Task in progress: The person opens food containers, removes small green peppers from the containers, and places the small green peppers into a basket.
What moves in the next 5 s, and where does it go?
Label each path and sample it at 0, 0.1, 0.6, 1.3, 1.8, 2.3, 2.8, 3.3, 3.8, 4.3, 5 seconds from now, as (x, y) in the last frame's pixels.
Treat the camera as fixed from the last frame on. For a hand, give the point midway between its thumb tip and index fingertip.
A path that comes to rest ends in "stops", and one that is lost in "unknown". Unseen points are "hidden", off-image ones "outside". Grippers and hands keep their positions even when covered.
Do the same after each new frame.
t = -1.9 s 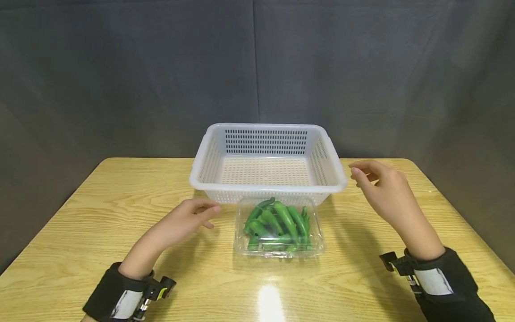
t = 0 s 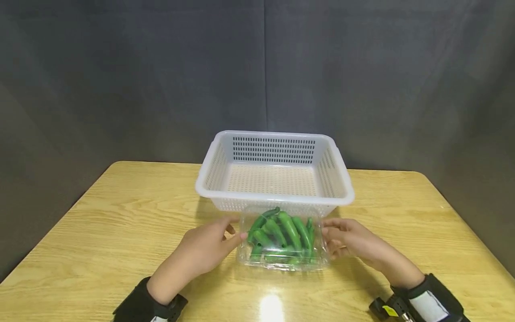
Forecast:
left hand: (246, 221) (245, 222) (251, 246) (252, 251) (252, 252) (252, 252) (251, 249) (252, 241) (253, 242) stops

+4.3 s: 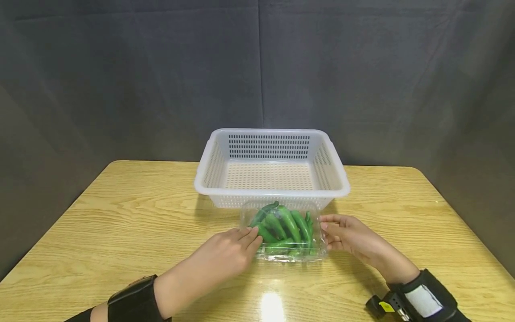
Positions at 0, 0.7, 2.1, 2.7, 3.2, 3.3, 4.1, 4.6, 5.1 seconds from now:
left hand: (254, 237) (257, 239) (256, 234) (271, 234) (285, 237) (288, 237) (304, 240) (309, 236) (313, 236)

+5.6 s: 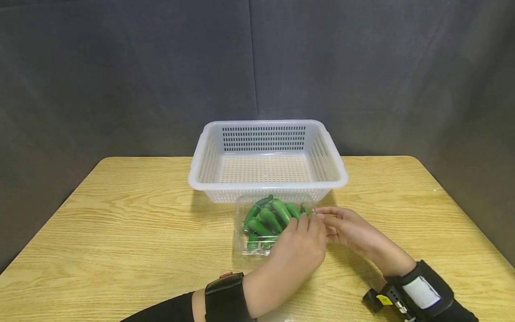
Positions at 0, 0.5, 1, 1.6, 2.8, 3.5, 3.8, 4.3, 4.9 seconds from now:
left hand: (313, 225) (313, 229) (316, 233) (319, 235) (319, 236) (319, 236) (319, 236) (319, 234) (318, 226)

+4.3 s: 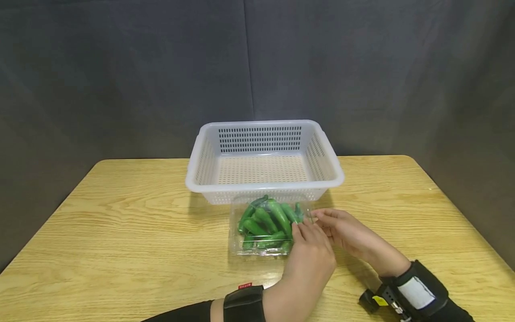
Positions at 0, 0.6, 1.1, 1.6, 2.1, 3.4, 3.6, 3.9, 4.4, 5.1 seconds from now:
clear plastic clamshell container: (273, 225) (272, 226) (271, 225) (272, 225) (272, 225) (273, 237) (271, 239) (267, 243) (262, 251) (258, 256)
left hand: (316, 233) (315, 226) (310, 225) (299, 221) (276, 219) (255, 216) (249, 213) (236, 208) (210, 209) (193, 225)
right hand: (309, 213) (309, 215) (310, 221) (308, 227) (305, 227) (315, 228) (315, 226) (316, 225) (320, 222) (316, 216)

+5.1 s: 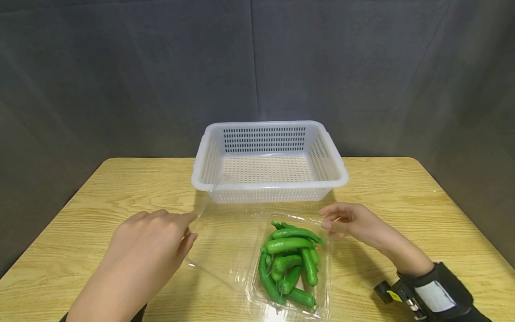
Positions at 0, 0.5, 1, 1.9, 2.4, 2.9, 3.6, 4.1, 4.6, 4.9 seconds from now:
clear plastic clamshell container: (262, 255) (261, 254) (262, 251) (266, 244) stops
left hand: (198, 223) (190, 241) (190, 252) (197, 243) (198, 244) (200, 246) (205, 236) (226, 234) (242, 264) (243, 268)
right hand: (319, 216) (316, 216) (315, 214) (319, 212) (319, 214) (319, 214) (324, 210) (324, 204) (291, 202) (279, 205)

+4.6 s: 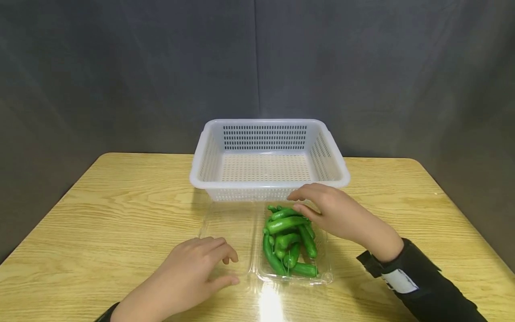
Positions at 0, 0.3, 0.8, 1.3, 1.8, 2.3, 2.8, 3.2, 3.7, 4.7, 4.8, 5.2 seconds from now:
pair of small green peppers: (289, 223) (289, 223) (289, 223) (285, 223) (285, 225) (284, 224) (285, 217) (286, 212) (291, 200) (301, 188) (302, 188) (305, 188)
right hand: (291, 202) (278, 205) (273, 217) (275, 225) (275, 226) (276, 222) (278, 214) (280, 205) (289, 190) (301, 175) (302, 175) (305, 173)

